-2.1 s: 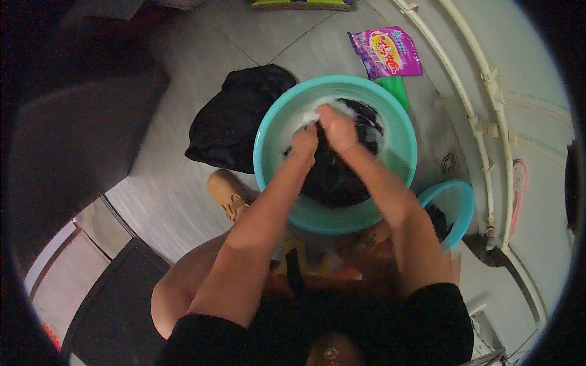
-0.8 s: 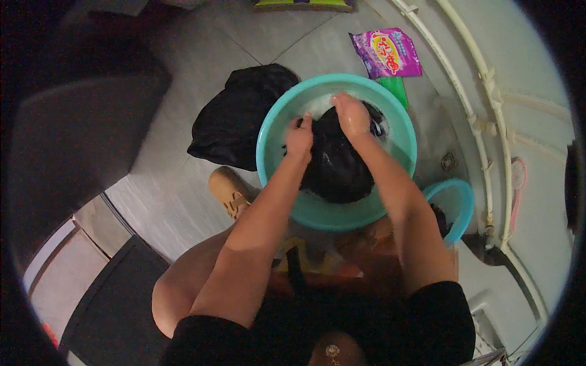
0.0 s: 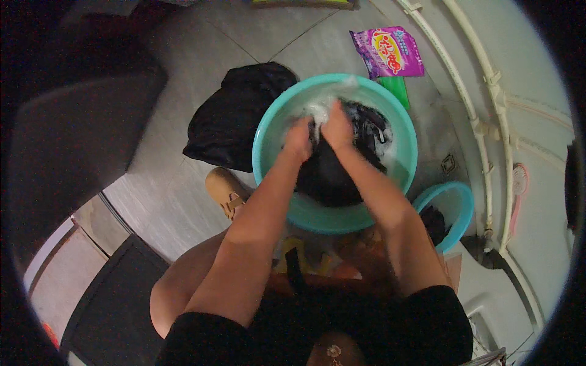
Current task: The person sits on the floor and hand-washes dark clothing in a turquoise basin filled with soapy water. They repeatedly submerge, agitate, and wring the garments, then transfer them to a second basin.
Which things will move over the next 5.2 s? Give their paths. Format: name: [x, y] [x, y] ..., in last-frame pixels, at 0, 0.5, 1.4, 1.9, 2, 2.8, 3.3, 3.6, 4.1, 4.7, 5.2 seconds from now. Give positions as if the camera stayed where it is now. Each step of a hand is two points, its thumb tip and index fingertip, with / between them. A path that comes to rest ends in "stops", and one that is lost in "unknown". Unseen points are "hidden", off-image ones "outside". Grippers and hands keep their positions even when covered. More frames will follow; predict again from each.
large black garment: [337, 165] [337, 166] [335, 147] [334, 158] [332, 160] [343, 160] [335, 166] [333, 145] [323, 160] [329, 143] [325, 161]
left hand: [311, 116]/[310, 115] [329, 126]/[322, 122] [329, 129]/[313, 108] [332, 191]/[328, 141] [327, 184]/[325, 138] [339, 174]/[336, 132] [324, 163]/[312, 150] [326, 140]/[317, 112] [326, 194]/[316, 142] [323, 143]/[317, 116] [322, 187]/[312, 145]
right hand: [326, 117]/[332, 103] [336, 122]/[332, 106] [346, 107]/[339, 106] [350, 160]/[349, 150] [348, 157]/[346, 148] [347, 134]/[359, 113] [334, 143]/[334, 133] [346, 97]/[349, 100] [327, 167]/[337, 138] [341, 103]/[344, 103] [336, 154]/[337, 127]

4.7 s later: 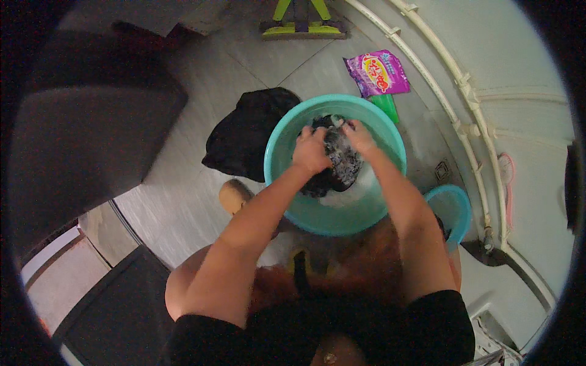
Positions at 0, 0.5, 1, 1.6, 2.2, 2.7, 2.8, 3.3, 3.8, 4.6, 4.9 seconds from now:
large black garment: [334, 157] [331, 174] [336, 161] [336, 172] [336, 157] [332, 174] [336, 180] [342, 153] [334, 180] [338, 168] [367, 162]
left hand: [329, 156]/[324, 133] [328, 197]/[320, 159] [326, 151]/[318, 137] [337, 206]/[325, 160] [327, 148]/[326, 126] [331, 195]/[327, 150] [330, 189]/[328, 150] [337, 152]/[332, 123] [333, 200]/[325, 161] [324, 139]/[317, 132] [370, 152]/[373, 140]
right hand: [345, 123]/[348, 123] [341, 168]/[341, 144] [346, 140]/[350, 133] [338, 175]/[344, 151] [345, 121]/[348, 122] [340, 171]/[337, 147] [341, 168]/[335, 151] [355, 124]/[348, 124] [336, 175]/[338, 147] [374, 174]/[384, 143] [359, 194]/[371, 149]

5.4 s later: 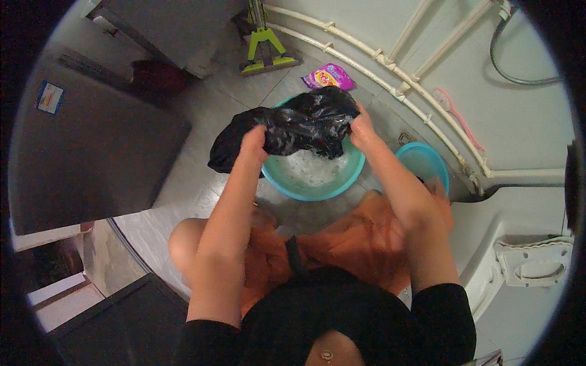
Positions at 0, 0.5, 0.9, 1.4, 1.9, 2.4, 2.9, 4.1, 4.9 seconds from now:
large black garment: [309, 124] [321, 116] [337, 101] [343, 99] [338, 109] [353, 105] [342, 120] [347, 126] [242, 131]
left hand: [267, 125]/[274, 122] [320, 145]/[298, 111] [306, 105]/[305, 97] [318, 94]/[327, 85] [314, 137]/[318, 125] [287, 120]/[310, 121] [294, 108]/[327, 113] [311, 108]/[333, 110] [217, 121]/[222, 127]
right hand: [342, 104]/[341, 99] [323, 101]/[325, 86] [365, 87]/[343, 81] [364, 98]/[340, 98] [363, 94]/[348, 90] [341, 120]/[339, 102] [351, 110]/[355, 95] [359, 111]/[348, 109] [378, 90]/[376, 91]

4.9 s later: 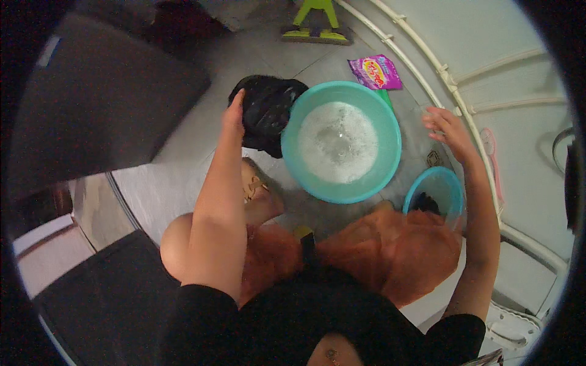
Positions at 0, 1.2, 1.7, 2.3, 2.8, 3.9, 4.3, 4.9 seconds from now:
small black garment: [425, 204] [425, 215] [454, 215] [381, 144] [338, 143] [331, 136] [336, 146] [346, 135]
left hand: [241, 90]/[246, 97] [254, 92]/[239, 87] [274, 93]/[264, 88] [303, 106]/[300, 99] [320, 142]/[305, 132] [325, 125]/[334, 128] [322, 146]/[318, 152] [332, 142]/[327, 133]
right hand: [434, 114]/[428, 110] [435, 221]/[439, 214] [462, 222]/[468, 211] [398, 152]/[398, 131] [344, 142]/[350, 122] [327, 155]/[329, 136] [355, 139]/[362, 119] [350, 165]/[355, 152]

